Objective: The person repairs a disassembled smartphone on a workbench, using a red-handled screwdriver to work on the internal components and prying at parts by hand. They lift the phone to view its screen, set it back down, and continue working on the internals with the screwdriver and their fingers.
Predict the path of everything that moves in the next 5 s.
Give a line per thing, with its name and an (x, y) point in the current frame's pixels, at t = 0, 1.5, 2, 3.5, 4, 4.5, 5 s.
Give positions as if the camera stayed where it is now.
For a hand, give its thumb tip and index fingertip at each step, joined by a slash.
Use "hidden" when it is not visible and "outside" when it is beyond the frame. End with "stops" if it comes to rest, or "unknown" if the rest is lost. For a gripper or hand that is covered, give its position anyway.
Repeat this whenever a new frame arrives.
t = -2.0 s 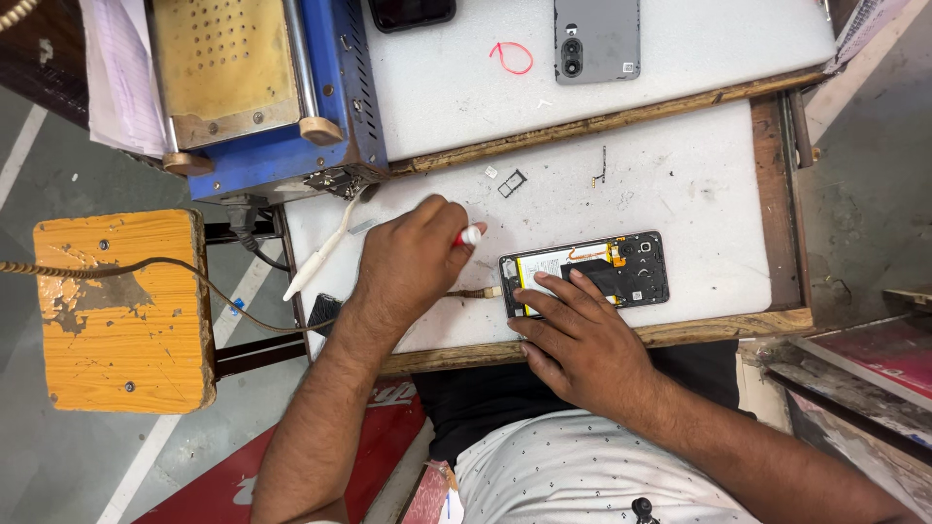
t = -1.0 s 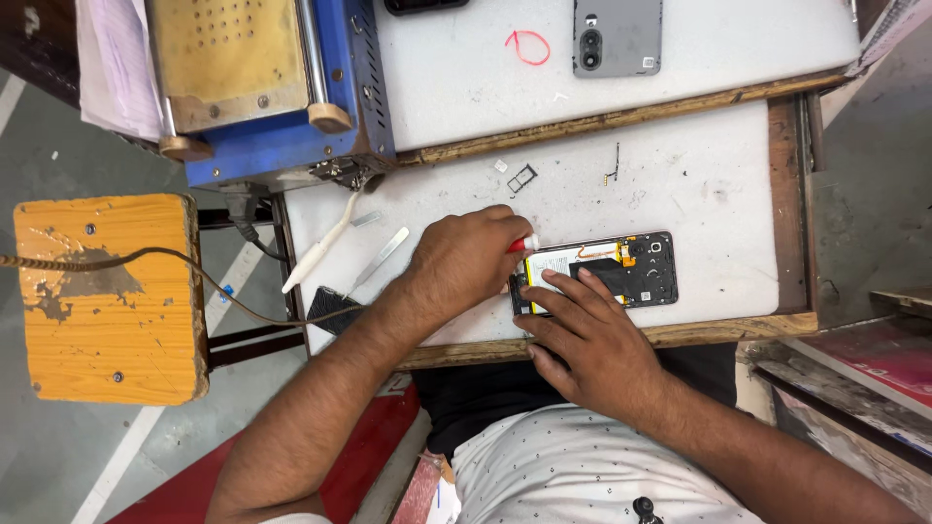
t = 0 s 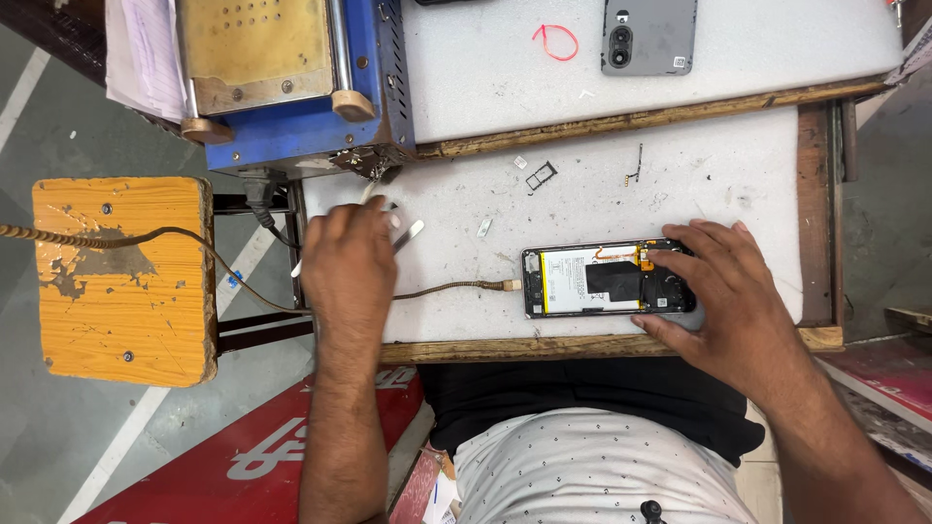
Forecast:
red-handled screwdriver: hidden (375, 230) (363, 246) stops
opened smartphone with exposed battery: (609, 278) (598, 282) (601, 280) (592, 287) (592, 285) (593, 284) (597, 279)
left hand: (390, 221)/(375, 201) (352, 219)/(346, 217) (369, 221)/(367, 195) (570, 261)/(562, 257) (579, 264)/(571, 257) (567, 256)/(562, 257) (559, 264)/(553, 262)
right hand: (639, 329)/(654, 258) (629, 323)/(645, 262) (629, 335)/(649, 279) (582, 336)/(597, 263) (583, 330)/(596, 259) (583, 326)/(596, 258) (592, 322)/(603, 256)

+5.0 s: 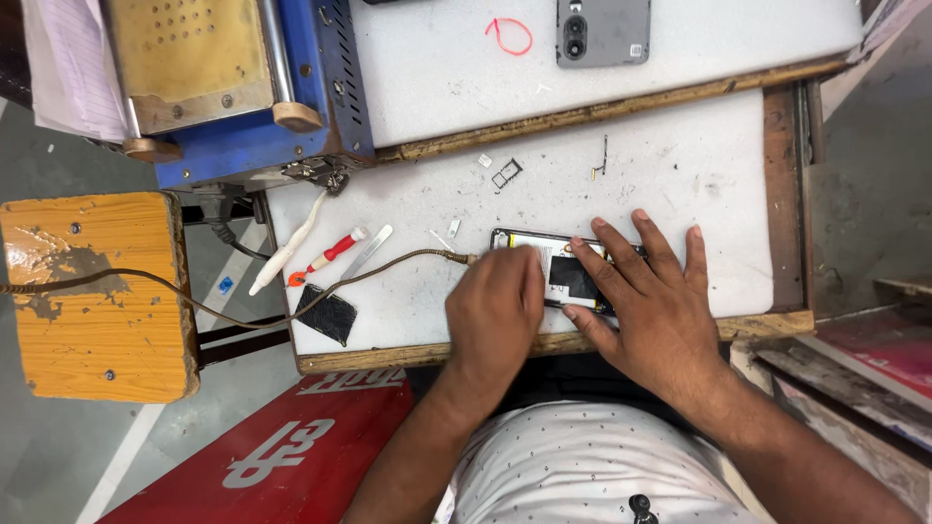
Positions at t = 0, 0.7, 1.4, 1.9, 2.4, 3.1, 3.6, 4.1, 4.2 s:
opened smartphone with exposed battery: (574, 272) (586, 273) stops
left hand: (536, 259)/(530, 257) (565, 307)/(560, 301) stops
right hand: (573, 315)/(580, 247) (561, 235)/(571, 219) (568, 238)/(565, 218) (568, 241)/(556, 220) (571, 241)/(552, 220) (551, 233)/(552, 216) (550, 235)/(553, 218) (550, 237)/(553, 218) (558, 238)/(545, 218)

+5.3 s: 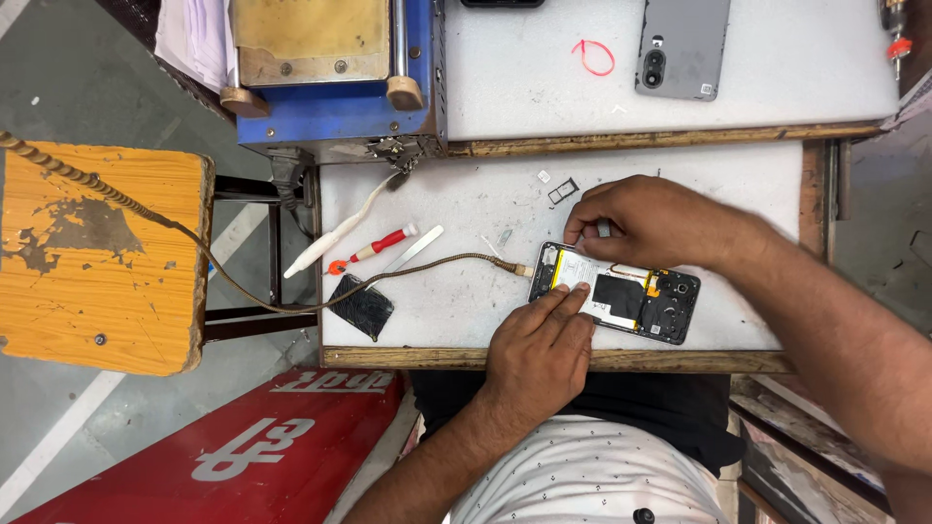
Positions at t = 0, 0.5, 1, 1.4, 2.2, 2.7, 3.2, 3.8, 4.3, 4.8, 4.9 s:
right hand: (581, 252)/(568, 238) (571, 253)/(571, 240) (567, 253)/(574, 241) (608, 266)/(573, 241) (579, 252)/(583, 240) (579, 252)/(596, 243) (566, 249)/(568, 237) (586, 255)/(565, 235) (660, 213)/(648, 204) (726, 292)/(733, 277) (716, 314)/(726, 286)

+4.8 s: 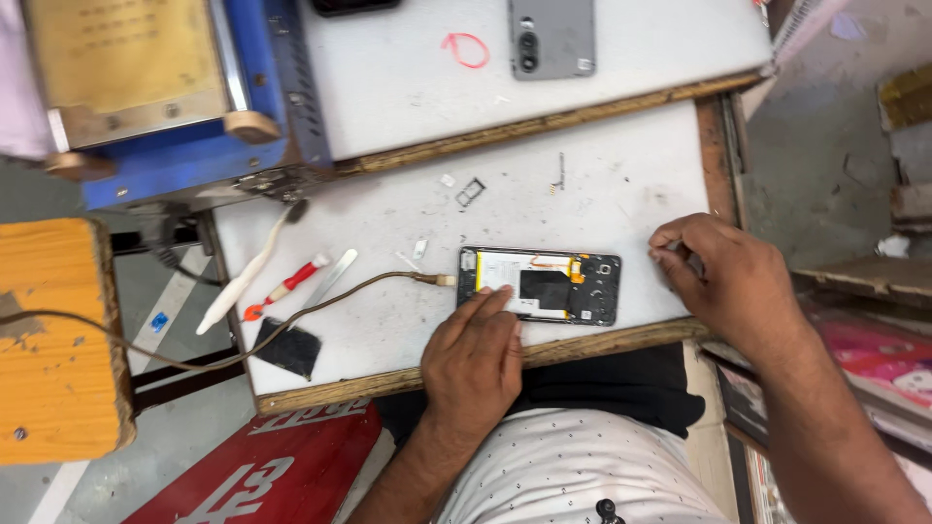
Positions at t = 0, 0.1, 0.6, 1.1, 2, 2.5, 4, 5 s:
red-handled screwdriver: (288, 284) (288, 284) (288, 284) (288, 284) (288, 284) (288, 284) (398, 234) (455, 302)
opened smartphone with exposed battery: (537, 285) (535, 288) (535, 290) (545, 290) (576, 249) (584, 240) (593, 273) (586, 272)
brown charging cable: (189, 367) (189, 367) (189, 367) (189, 367) (210, 324) (227, 338) stops
small thin metal pry blade: hidden hidden hidden (395, 271) hidden hidden (330, 282) (330, 282)
left hand: (516, 323)/(511, 319) (513, 326)/(509, 321) (469, 312)/(460, 301) (397, 286)/(394, 259) (481, 283)/(487, 272) (414, 284)/(409, 251) (420, 231)/(367, 199) (474, 306)/(425, 262)
right hand: (657, 257)/(661, 241) (651, 281)/(656, 251) (588, 355)/(601, 271) (600, 327)/(620, 285) (616, 268)/(647, 182) (593, 288)/(611, 207) (575, 387)/(570, 345) (544, 335)/(545, 301)

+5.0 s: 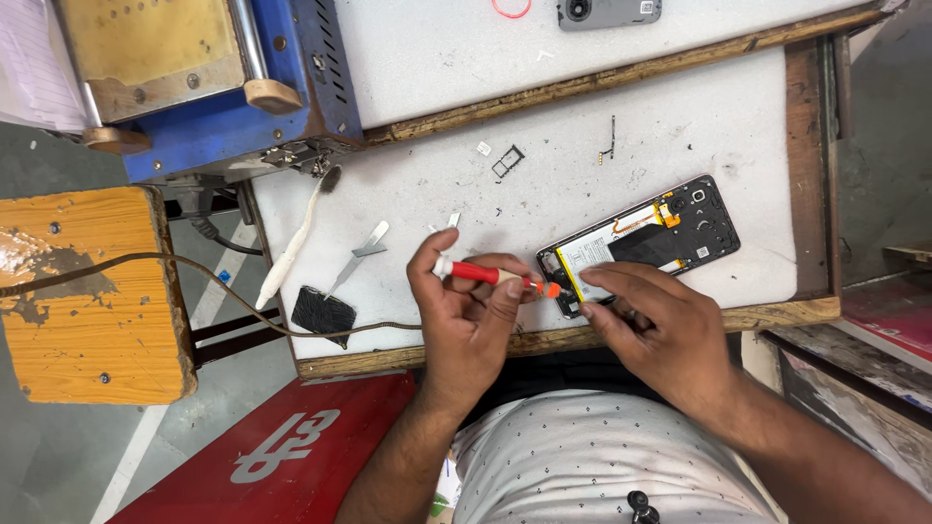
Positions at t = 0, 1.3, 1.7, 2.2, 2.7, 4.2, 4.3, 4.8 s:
red-handled screwdriver: (492, 275) (547, 324) (525, 318) (515, 302) (524, 302) hidden (543, 255) (536, 253)
left hand: (512, 280)/(462, 232) (579, 320)/(527, 299) (557, 308)/(506, 295) (543, 293)/(494, 286) (553, 297)/(511, 288) (550, 276)/(574, 243) (553, 283)/(584, 252) (541, 290)/(573, 263)
right hand: (587, 312)/(590, 277) (591, 313)/(599, 300) (576, 326)/(592, 269) (575, 323)/(584, 272) (579, 326)/(589, 287) (574, 341)/(570, 321) stops

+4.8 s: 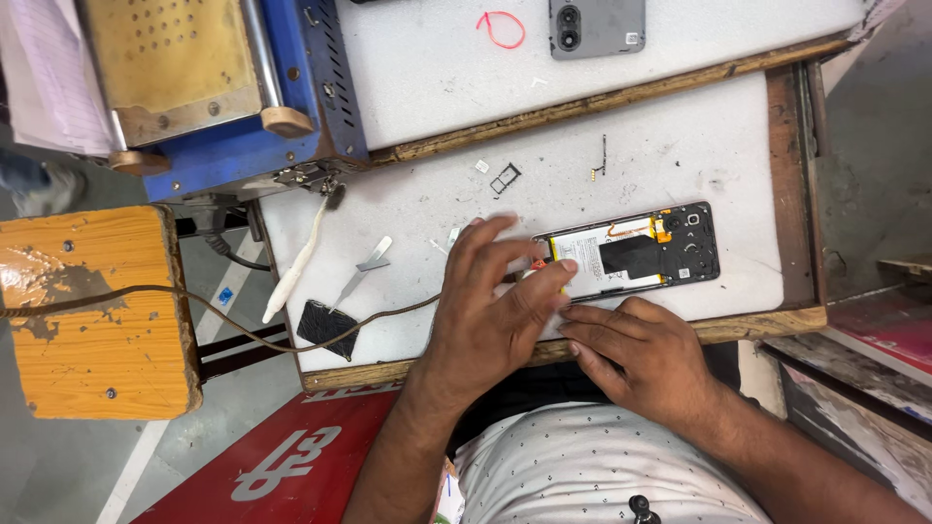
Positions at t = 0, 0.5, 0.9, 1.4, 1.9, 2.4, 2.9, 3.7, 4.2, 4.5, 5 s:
red-handled screwdriver: (533, 266) (440, 174) (463, 170) (439, 214) (442, 188) (440, 188) (453, 244) (523, 320) (557, 336) (545, 327) (505, 322)
left hand: (539, 302)/(568, 275) (451, 183)/(410, 153) (470, 183)/(450, 171) (452, 216)/(415, 219) (448, 193)/(424, 188) (448, 193)/(425, 188) (465, 248)/(428, 240) (534, 323)/(493, 304) (572, 344)/(548, 346) (570, 332)/(534, 328) (522, 320)/(489, 308)
right hand: (572, 350)/(569, 330) (570, 349)/(565, 329) (570, 352)/(566, 332) (582, 348)/(575, 334) (590, 343)/(584, 325) (591, 344)/(585, 329) (600, 322)/(596, 300) (594, 314)/(599, 302) (597, 313)/(599, 300) (579, 324)/(588, 280) (608, 304)/(599, 293)

